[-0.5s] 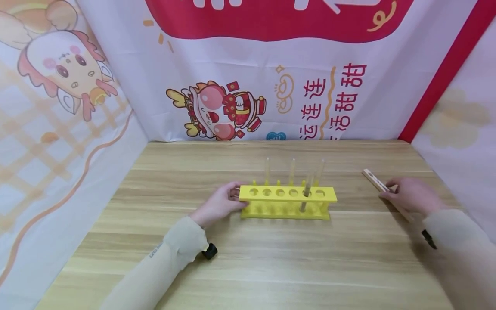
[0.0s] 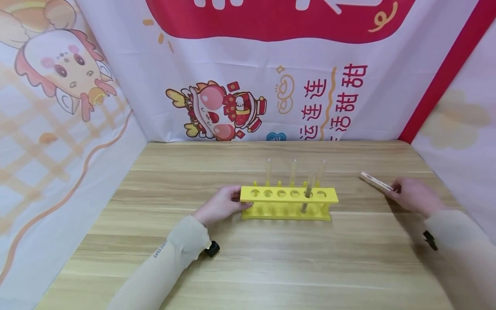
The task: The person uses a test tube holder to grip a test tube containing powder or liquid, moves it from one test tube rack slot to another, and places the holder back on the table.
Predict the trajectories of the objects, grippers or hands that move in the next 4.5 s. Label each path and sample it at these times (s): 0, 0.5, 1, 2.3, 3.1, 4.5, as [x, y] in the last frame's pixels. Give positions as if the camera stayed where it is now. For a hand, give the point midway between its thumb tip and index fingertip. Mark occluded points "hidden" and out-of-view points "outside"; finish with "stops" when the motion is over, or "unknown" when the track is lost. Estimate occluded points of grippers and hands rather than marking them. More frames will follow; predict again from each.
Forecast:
wooden test tube holder: [387, 189] [395, 168] [373, 171] [338, 178] [334, 191] [334, 189]
right hand: [385, 193] [388, 175] [371, 179] [337, 184] [333, 195] [331, 192]

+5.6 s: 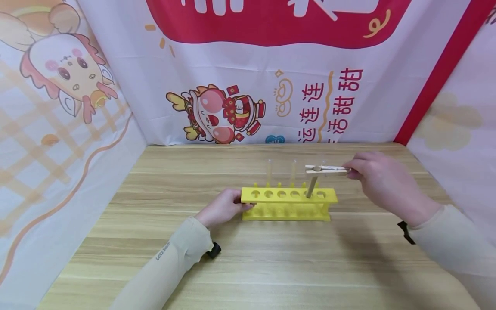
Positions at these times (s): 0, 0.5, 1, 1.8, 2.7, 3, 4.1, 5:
wooden test tube holder: [342, 170] [358, 159] [363, 160] [358, 168] [347, 180] [345, 183] [343, 188] [350, 177]
glass test tube with dark powder: [314, 178] [328, 169] [334, 168] [331, 175] [322, 187] [321, 189] stops
right hand: [341, 173] [357, 162] [364, 162] [358, 171] [347, 183] [345, 187] [344, 191] [352, 180]

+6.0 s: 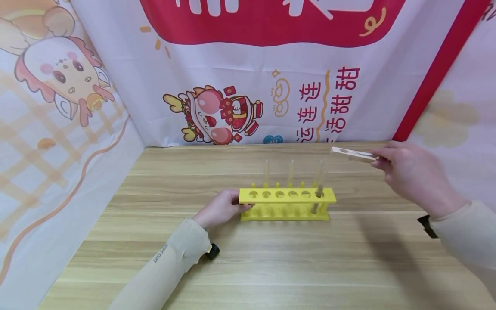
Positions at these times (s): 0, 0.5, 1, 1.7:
wooden test tube holder: [369, 157] [381, 159] [383, 175] [378, 178]
right hand: [369, 161] [377, 166] [377, 181] [379, 186]

